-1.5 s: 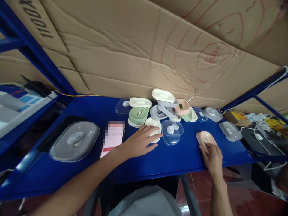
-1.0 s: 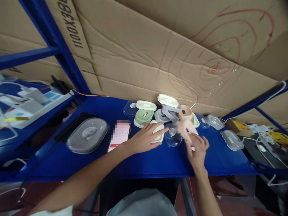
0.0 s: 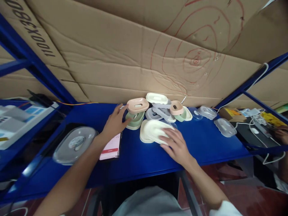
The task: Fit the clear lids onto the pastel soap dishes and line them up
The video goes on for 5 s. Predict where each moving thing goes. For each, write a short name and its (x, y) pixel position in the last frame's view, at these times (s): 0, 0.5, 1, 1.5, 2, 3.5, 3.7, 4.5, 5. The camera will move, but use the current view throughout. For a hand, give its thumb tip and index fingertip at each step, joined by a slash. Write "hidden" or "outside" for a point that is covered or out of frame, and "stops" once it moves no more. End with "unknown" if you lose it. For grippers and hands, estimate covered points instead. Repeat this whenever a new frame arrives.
peach soap dish: (138, 105) (128, 104) stops
cream soap dish tray: (160, 131) (139, 107) stops
grey soap dish: (225, 127) (225, 127) (225, 127) (221, 128) (194, 132) (172, 122) stops
cream soap dish tray: hidden hidden hidden hidden hidden (200, 140) (200, 140) (196, 130) (177, 112)
left hand: (130, 117)/(128, 105) (128, 119)/(127, 107) (133, 122)/(135, 113) (131, 121)/(134, 112) (136, 124)/(139, 117) (138, 127)/(140, 122) (138, 127)/(141, 123) stops
right hand: (169, 146)/(166, 140) (149, 122)/(146, 116) (192, 116)/(193, 114) (216, 127)/(226, 125) (193, 137)/(195, 129) (180, 131)/(177, 125) (175, 130)/(173, 123) (190, 137)/(195, 126) (179, 126)/(176, 118)

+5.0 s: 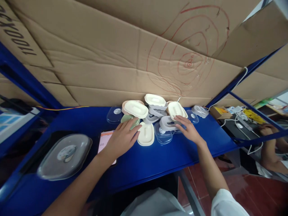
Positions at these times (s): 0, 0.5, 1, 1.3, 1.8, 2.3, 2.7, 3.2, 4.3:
clear plastic lid: (193, 116) (194, 118) (196, 111) (180, 107) (183, 109) stops
grey soap dish: (200, 112) (200, 112) (200, 112) (200, 112) (200, 112) (194, 114) (194, 115) (194, 114) (152, 98)
clear plastic lid: (201, 110) (201, 110) (201, 110) (201, 110) (200, 111) (194, 112) (203, 111) (207, 119) (207, 119)
right hand: (177, 125)/(174, 118) (192, 117)/(196, 117) (192, 113)/(196, 108) (178, 105)/(180, 99) (197, 114)/(202, 111) (192, 112)/(197, 109) (199, 112)/(207, 110) (192, 113)/(193, 112) (156, 104)/(153, 99)

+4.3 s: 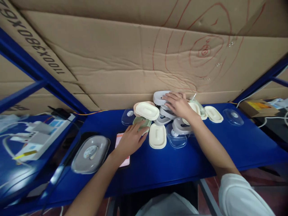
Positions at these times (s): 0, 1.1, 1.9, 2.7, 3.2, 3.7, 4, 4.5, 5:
cream soap dish tray: (158, 136) (158, 136) (165, 158) hidden hidden hidden hidden hidden hidden
grey soap dish: (182, 127) (182, 127) (182, 127) (169, 160) (168, 159) (171, 162) (170, 163) (170, 164) (171, 167)
grey soap dish: (162, 98) (173, 101) stops
clear plastic lid: (176, 137) (176, 137) (176, 137) (176, 137) (176, 137) (175, 138) (169, 156) (170, 160) (171, 160)
left hand: (146, 133)/(149, 129) (149, 136)/(153, 131) (163, 172)/(161, 169) (163, 173)/(163, 161) (164, 172)/(164, 165) (165, 175)/(165, 161) (165, 174)/(165, 157) (165, 175)/(164, 161) (166, 178)/(165, 160)
right hand: (166, 104)/(162, 98) (201, 107)/(197, 103) (188, 151)/(184, 142) (178, 176)/(172, 170) (181, 163)/(171, 154) (187, 153)/(182, 144) (180, 176)/(172, 165) (184, 177)/(175, 168) (182, 178)/(173, 165)

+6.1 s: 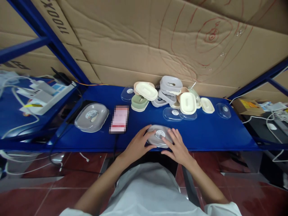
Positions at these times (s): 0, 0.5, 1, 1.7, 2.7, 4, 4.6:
grey soap dish: (159, 137) (109, 91) stops
cream soap dish tray: (188, 103) (188, 103) (188, 105) (162, 132) (160, 132) (157, 135) hidden
clear plastic lid: (195, 96) (195, 96) (195, 96) (195, 96) (205, 98) (208, 102) (208, 102)
cream soap dish tray: (207, 105) (207, 105) (207, 105) (207, 105) (208, 112) stops
clear plastic lid: (160, 134) (109, 88) (108, 88) stops
peach soap dish: (184, 91) (184, 91) (184, 91) (184, 91) (184, 91) (162, 125) (156, 126)
left hand: (154, 145)/(156, 131) (112, 96)/(93, 85) unknown
right hand: (164, 150)/(164, 137) (171, 138)/(169, 128) (184, 117)/(184, 111) (205, 111)/(208, 106) (200, 96)/(204, 94) (169, 141)/(168, 133) (166, 141)/(158, 134)

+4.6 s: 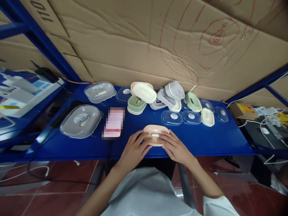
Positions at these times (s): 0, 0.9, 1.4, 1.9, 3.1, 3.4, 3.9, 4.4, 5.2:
cream soap dish tray: (145, 92) (145, 92) (145, 92) (145, 92) (145, 92) (145, 92) (153, 93) (136, 113) (136, 113)
clear plastic lid: (172, 118) (171, 120) (156, 134) (156, 136) (95, 82) stops
clear plastic lid: (191, 117) (191, 117) (191, 117) (191, 117) (191, 117) (191, 117) (191, 117) (191, 117) (185, 124)
peach soap dish: (156, 134) (155, 136) (155, 138) (155, 139) (97, 86) stops
green soap dish: (137, 104) (137, 104) (137, 104) (137, 104) (137, 104) (139, 104) (136, 108) (160, 129) (162, 135)
left hand: (150, 145)/(152, 140) (150, 146)/(149, 129) (151, 148)/(150, 130) (150, 149)/(150, 132) (131, 106)/(130, 98) (139, 109)/(141, 106) (133, 115)/(135, 112) (152, 141)/(158, 139) (156, 145)/(157, 136)
right hand: (164, 148)/(156, 140) (172, 129)/(172, 119) (162, 148)/(156, 140) (166, 149)/(164, 138) (165, 140)/(162, 134) (163, 134)/(160, 125) (159, 109)/(158, 106) (171, 141)/(170, 130) (187, 132)/(187, 123)

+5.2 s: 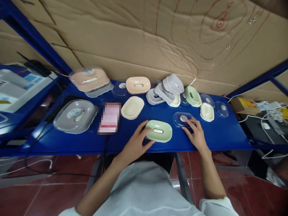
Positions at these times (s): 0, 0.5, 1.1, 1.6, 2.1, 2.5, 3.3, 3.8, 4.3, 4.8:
cream soap dish tray: (133, 107) (133, 107) (133, 107) (133, 107) (133, 107) (133, 107) (145, 125) hidden hidden hidden
clear plastic lid: (183, 119) (162, 126) (155, 130) (158, 132) (158, 132) (168, 130) (197, 116) stops
green soap dish: (158, 131) (158, 132) (155, 134) (158, 135) (158, 136) (167, 133) (197, 118) stops
grey soap dish: (154, 97) (154, 97) (154, 97) (154, 97) (154, 97) (154, 97) (153, 106) (148, 121) (148, 123) (149, 126)
left hand: (152, 141)/(153, 132) (153, 141)/(149, 121) (153, 143)/(151, 124) (153, 144)/(154, 126) (153, 144)/(154, 127) (152, 139)/(151, 122) (141, 137)/(144, 130) (141, 134)/(145, 122) (142, 135)/(145, 128) (143, 137)/(145, 131)
right hand: (185, 127)/(185, 118) (170, 136)/(168, 123) (164, 144)/(156, 135) (164, 147)/(160, 137) (165, 147)/(161, 138) (174, 144)/(172, 134) (155, 114)/(153, 110) (151, 133)/(142, 127) (175, 105)/(171, 100) (174, 109)/(173, 102)

